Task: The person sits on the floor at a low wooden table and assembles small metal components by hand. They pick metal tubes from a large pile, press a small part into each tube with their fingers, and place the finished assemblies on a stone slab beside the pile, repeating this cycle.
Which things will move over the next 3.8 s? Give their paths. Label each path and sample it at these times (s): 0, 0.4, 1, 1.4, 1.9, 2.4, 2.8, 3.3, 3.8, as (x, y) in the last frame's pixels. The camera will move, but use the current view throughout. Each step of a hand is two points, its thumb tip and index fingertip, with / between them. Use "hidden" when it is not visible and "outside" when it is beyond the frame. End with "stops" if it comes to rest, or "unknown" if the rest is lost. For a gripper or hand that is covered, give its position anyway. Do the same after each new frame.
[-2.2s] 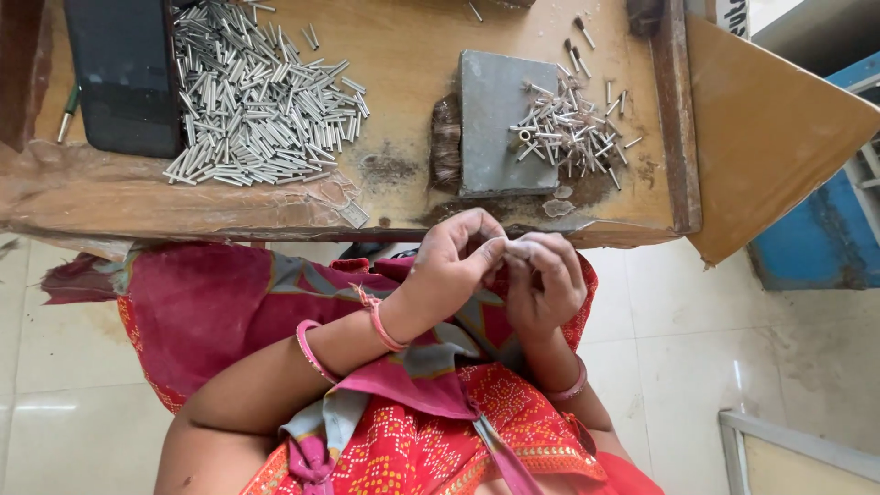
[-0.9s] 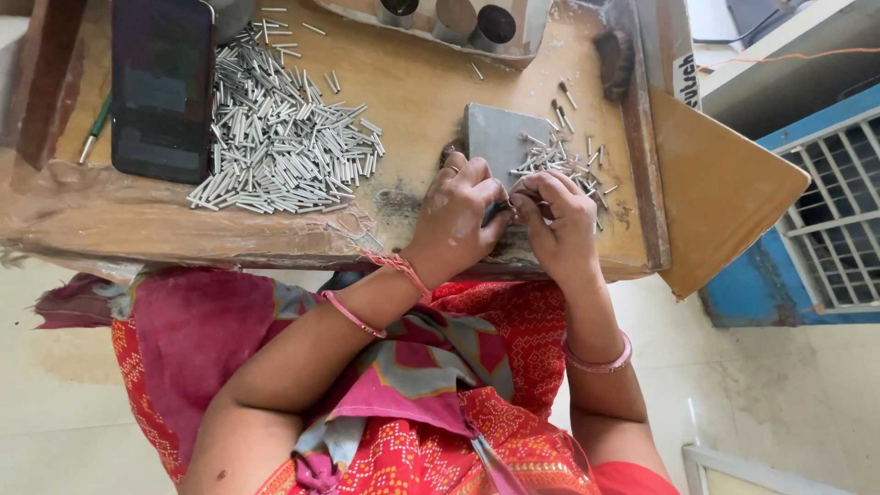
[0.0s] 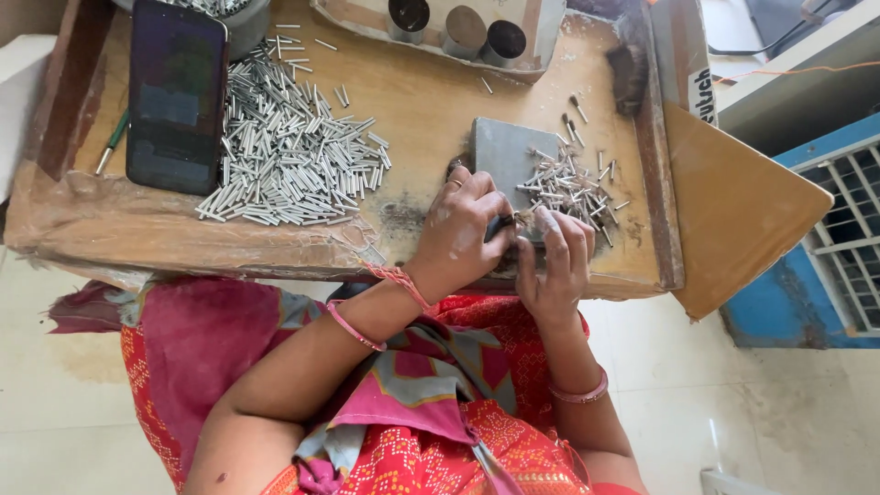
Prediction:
right hand: (525, 234)/(542, 211) (526, 231)/(542, 210) (526, 232)/(531, 216) (522, 235)/(538, 211) (519, 236)/(538, 205) (521, 227)/(529, 197) (514, 221)/(518, 206) (520, 223)/(529, 216) (520, 222)/(531, 215)

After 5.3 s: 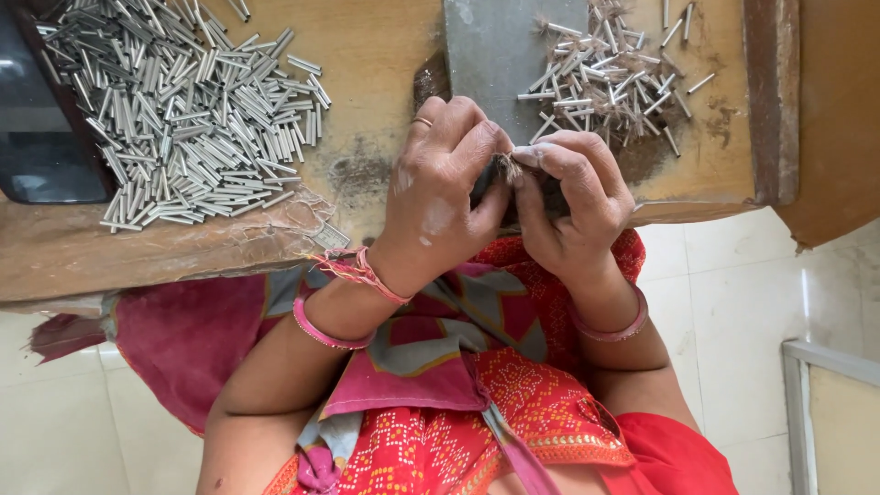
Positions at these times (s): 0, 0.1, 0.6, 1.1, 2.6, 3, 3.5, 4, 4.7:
small brass cylinder cup: (488, 175) (486, 177) (485, 182) (485, 175) (501, 176) (499, 172) (500, 176) (515, 185) (540, 202)
tuft of brown bristles: (510, 168) (508, 169) (505, 177) (504, 169) (520, 161) (523, 166) (526, 174) (548, 196) (519, 278)
left hand: (500, 175)/(499, 153) (498, 178)/(497, 154) (498, 181)/(499, 158) (501, 173)/(504, 147) (517, 176)/(514, 156) (522, 177)/(514, 157) (518, 177)/(512, 158) (541, 249)/(535, 213) (508, 277)/(497, 279)
right hand: (524, 163)/(532, 150) (523, 164)/(532, 151) (525, 166)/(528, 152) (517, 165)/(525, 151) (534, 157)/(543, 152) (541, 182)/(543, 145) (534, 182)/(536, 145) (567, 190)/(566, 187) (539, 295)/(566, 265)

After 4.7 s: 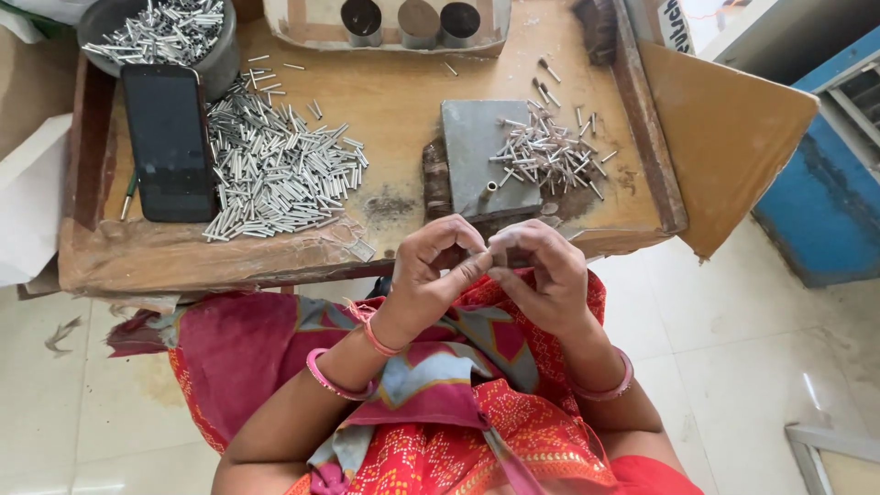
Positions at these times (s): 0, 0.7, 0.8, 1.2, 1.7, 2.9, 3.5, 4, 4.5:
tuft of brown bristles: (488, 252) (489, 254) (490, 254) (483, 253) (491, 245) (507, 276) (500, 266) (497, 259) hidden
small silver metal tube: hidden hidden hidden hidden (489, 245) (497, 274) (494, 266) (480, 256) hidden
left hand: (481, 254)/(473, 255) (363, 169)/(365, 173) (364, 174)/(369, 173) (436, 204)/(432, 203) (486, 248)/(491, 236) (492, 280)/(487, 272) (488, 271)/(477, 267) (478, 268)/(467, 260) (473, 289)/(484, 267)
right hand: (504, 263)/(517, 234) (496, 256)/(502, 252) (497, 255)/(503, 251) (488, 254)/(495, 249) (508, 243)/(501, 241) (517, 280)/(516, 272) (515, 270)/(518, 263) (505, 271)/(507, 263) (516, 279)/(512, 269)

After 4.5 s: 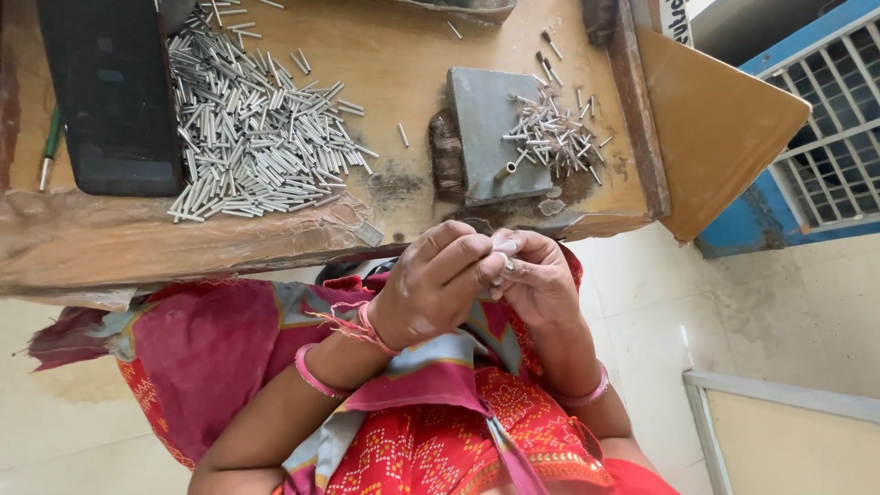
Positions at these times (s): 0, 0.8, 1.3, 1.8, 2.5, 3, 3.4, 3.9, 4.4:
small silver metal tube: hidden hidden hidden (500, 245) (491, 242) (494, 244) (500, 251) (505, 254) (479, 230)
left hand: (483, 274)/(501, 252) (480, 262)/(511, 238) (482, 270)/(505, 234) (493, 251)/(489, 240) (485, 246)/(478, 242) (488, 250)/(479, 241) (495, 249)/(483, 251) (496, 258)/(485, 257) (482, 237)/(468, 241)
right hand: (514, 259)/(511, 248) (520, 250)/(516, 243) (514, 263)/(498, 243) (524, 250)/(523, 243) (510, 245)/(511, 241) (509, 249)/(512, 239) (505, 251)/(513, 245) (506, 257)/(518, 253) (485, 240)/(493, 237)

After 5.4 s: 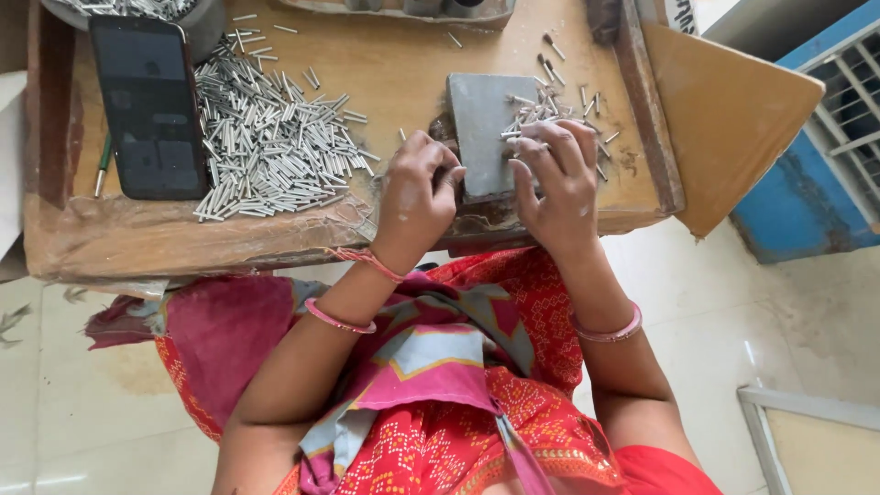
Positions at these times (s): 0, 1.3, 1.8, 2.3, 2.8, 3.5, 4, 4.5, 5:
small silver metal tube: (403, 135) (403, 135) (403, 135) (403, 135) (403, 135) (403, 135) (403, 135) (442, 177) (489, 226)
tuft of brown bristles: hidden hidden hidden (478, 221) (485, 238) (428, 197) (469, 221) (487, 222) (484, 227)
left hand: (460, 175)/(449, 170) (423, 161)/(436, 148) (436, 183)/(435, 166) (466, 231)/(476, 193) (467, 232)/(473, 228) (405, 194)/(401, 194) (458, 214)/(458, 214) (389, 166)/(399, 161) (478, 234)/(489, 221)
right hand: (515, 159)/(516, 140) (454, 179)/(454, 162) (451, 182)/(453, 173) (487, 221)/(484, 216) (486, 246)/(499, 227) (463, 199)/(468, 186) (473, 234)/(477, 223) (492, 228)/(499, 222) (498, 227)/(491, 225)

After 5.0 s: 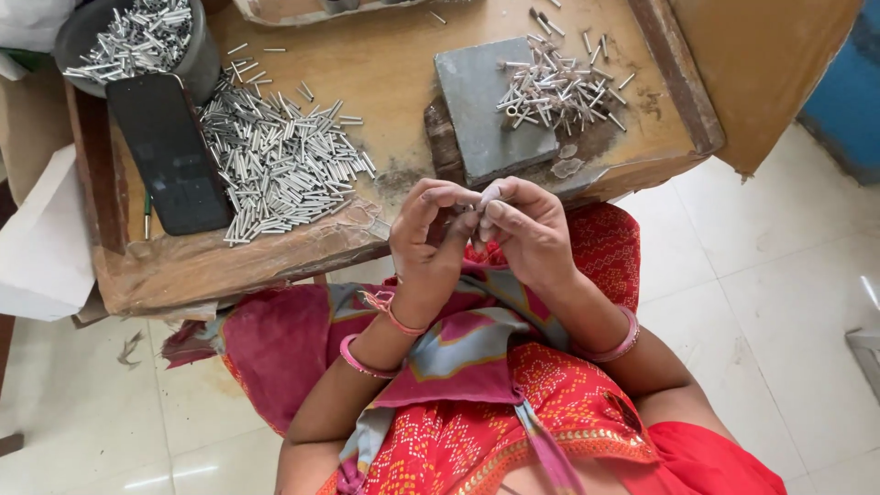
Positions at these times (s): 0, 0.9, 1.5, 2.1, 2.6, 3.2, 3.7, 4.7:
small silver metal tube: (472, 208) (475, 227) (485, 230) (482, 228) (479, 229) (473, 240) (477, 248) hidden
tuft of brown bristles: (478, 209) (497, 233) (497, 230) (493, 226) (494, 231) (495, 237) (499, 243) hidden
left hand: (470, 217)/(476, 203) (476, 249)/(486, 239) (484, 237)/(473, 234) (483, 234)/(474, 229) (485, 232)/(479, 231) (485, 238)/(474, 239) (488, 241)/(478, 246) (486, 257)/(475, 262)
right hand: (493, 207)/(486, 206) (507, 246)/(508, 235) (507, 231)/(509, 226) (506, 227)/(502, 218) (503, 232)/(502, 220) (495, 239)/(501, 229) (499, 241)/(504, 236) (496, 257)/(502, 252)

